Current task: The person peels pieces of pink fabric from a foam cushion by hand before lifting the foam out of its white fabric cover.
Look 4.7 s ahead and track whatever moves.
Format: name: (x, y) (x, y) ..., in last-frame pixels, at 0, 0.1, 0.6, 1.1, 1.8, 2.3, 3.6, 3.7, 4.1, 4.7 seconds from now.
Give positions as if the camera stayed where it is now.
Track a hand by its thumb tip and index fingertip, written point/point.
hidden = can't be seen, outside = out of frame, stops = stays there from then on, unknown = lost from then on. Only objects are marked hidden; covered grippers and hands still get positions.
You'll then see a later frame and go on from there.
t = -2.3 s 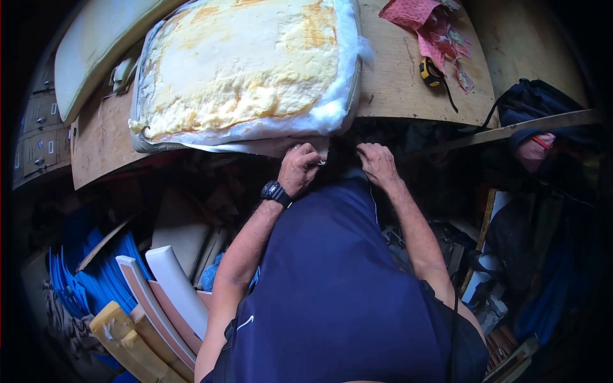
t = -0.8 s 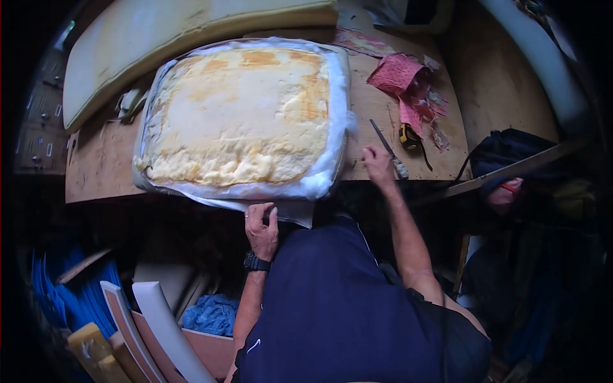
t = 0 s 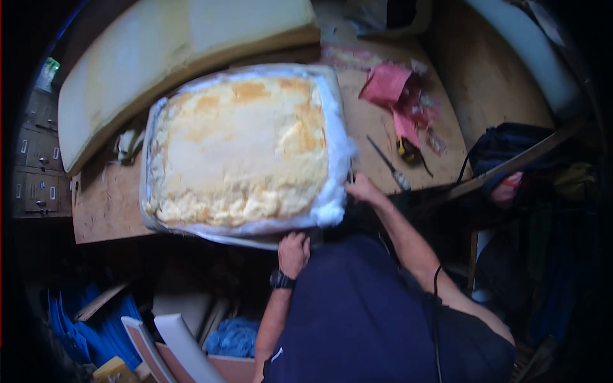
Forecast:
yellow foam cushion with white batting: (247, 153) (247, 153) (247, 153) (222, 135) (167, 102) (136, 141) (187, 159) (186, 181) (182, 191) (194, 187)
white fabric cushion cover: (268, 240) (266, 241) (273, 241) (224, 258) (248, 56) (184, 90) (265, 117) (273, 157) (268, 182) (258, 230)
left hand: (309, 239)/(305, 239) (308, 239)/(304, 239) (304, 247)/(301, 246) (333, 220)/(311, 189) (198, 167)/(132, 144) (145, 200)/(82, 189) (181, 257)/(149, 239) (188, 259)/(162, 239) (186, 272)/(164, 246) (164, 274)/(142, 255)
right hand: (342, 187)/(345, 188) (343, 189)/(345, 190) (349, 191)/(344, 186) (320, 162)/(311, 160) (222, 102)/(188, 120) (161, 162)/(156, 143) (267, 167)/(261, 167) (267, 194)/(263, 189) (259, 185)/(272, 203) (304, 164)/(309, 168)

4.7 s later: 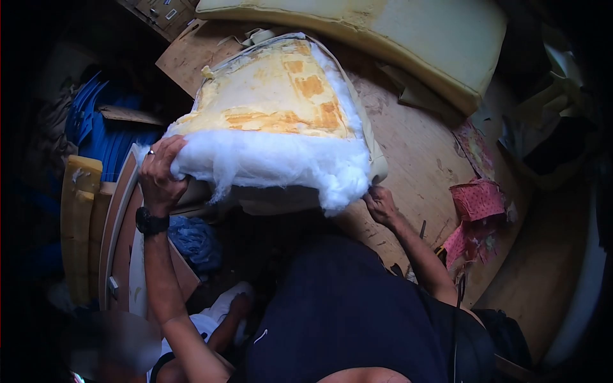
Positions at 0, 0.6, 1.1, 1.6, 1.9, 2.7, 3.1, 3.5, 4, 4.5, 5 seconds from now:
yellow foam cushion with white batting: (273, 124) (273, 109) (251, 117) (239, 90) (334, 7) (390, 46) (337, 36) (323, 34) (392, 64) (419, 110) (411, 109)
white fabric cushion cover: (283, 201) (256, 184) (273, 173) (346, 152) (380, 157) (379, 167) (379, 154) (380, 155) (385, 176) (377, 194) (401, 190)
tuft of white batting: hidden (352, 186) (346, 180) (490, 161) (534, 103) (508, 84) (479, 100) (460, 172) (446, 193) (447, 184) (453, 217)
left hand: (188, 167)/(186, 142) (159, 130)/(150, 103) (165, 102)/(171, 79) (125, 83)/(128, 37) outside (250, 108)/outside (210, 61)/(198, 25) (189, 47)/(191, 25) (333, 8)/outside (374, 63)/(379, 23) (352, 46)/(352, 11)
right hand: (361, 194)/(361, 199) (356, 174)/(349, 170) (356, 168)/(342, 162) (503, 150)/(499, 138) (551, 128)/(550, 103) (534, 104)/(531, 83) (519, 101)/(508, 93) (470, 166)/(469, 158) (442, 202)/(460, 192) (449, 199)/(455, 194) (469, 221)/(476, 214)

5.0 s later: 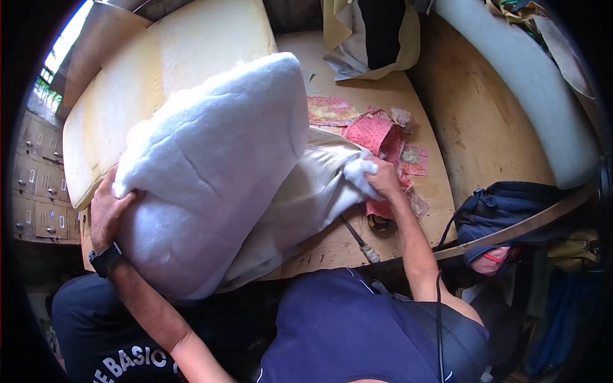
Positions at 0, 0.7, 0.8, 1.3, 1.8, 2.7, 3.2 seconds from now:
yellow foam cushion with white batting: (213, 172) (211, 181) (205, 187) (166, 220) (157, 256) (161, 300) (159, 292)
white fabric cushion cover: (306, 201) (314, 202) (314, 202) (314, 202) (281, 197) (265, 196) (275, 212)
tuft of white batting: (360, 175) (375, 143) (372, 108) (345, 87) stops
left hand: (135, 192)/(120, 163) (140, 218)/(122, 186) (140, 217)/(127, 180) (129, 284)/(108, 266) (153, 356)/(141, 348) (188, 381)/(178, 381) (183, 378)/(172, 380)
right hand: (365, 171)/(365, 159) (373, 135)/(372, 131) (369, 108)/(389, 100) (299, 158)/(292, 163) (238, 139)/(230, 147) (209, 124)/(210, 119) (187, 198)/(158, 173)

